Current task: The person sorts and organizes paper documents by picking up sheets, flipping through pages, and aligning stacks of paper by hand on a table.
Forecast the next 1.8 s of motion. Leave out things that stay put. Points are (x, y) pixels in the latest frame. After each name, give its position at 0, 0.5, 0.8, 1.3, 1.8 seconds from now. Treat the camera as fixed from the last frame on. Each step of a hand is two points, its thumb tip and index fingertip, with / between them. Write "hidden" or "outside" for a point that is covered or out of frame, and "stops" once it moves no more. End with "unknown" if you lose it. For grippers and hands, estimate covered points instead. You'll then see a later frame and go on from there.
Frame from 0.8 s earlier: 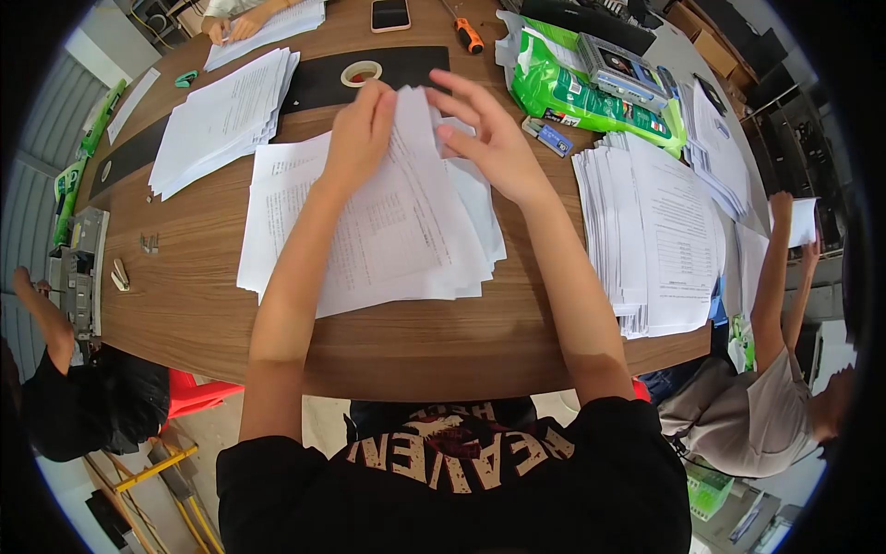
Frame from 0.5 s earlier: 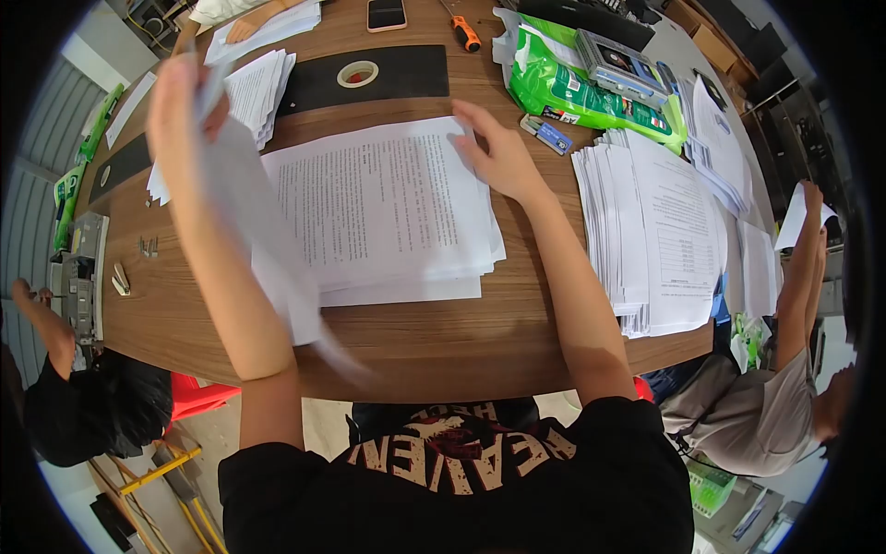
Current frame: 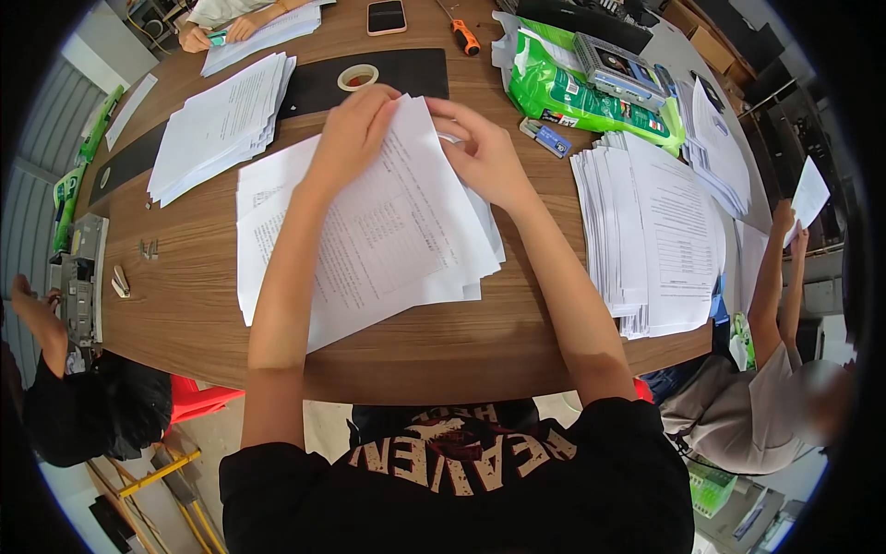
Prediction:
bunch of printed white paper sheets: (377, 222) (312, 193) (319, 170) (398, 174) (393, 198)
left hand: (394, 101)/(389, 100) (134, 86)/(154, 82) (91, 88)/(117, 75) (261, 189)/(285, 148) (315, 260)/(308, 221)
right hand: (440, 145)/(428, 104) (555, 188)/(403, 92) (364, 226)/(369, 170) (528, 94)/(529, 73) (484, 244)/(485, 193)

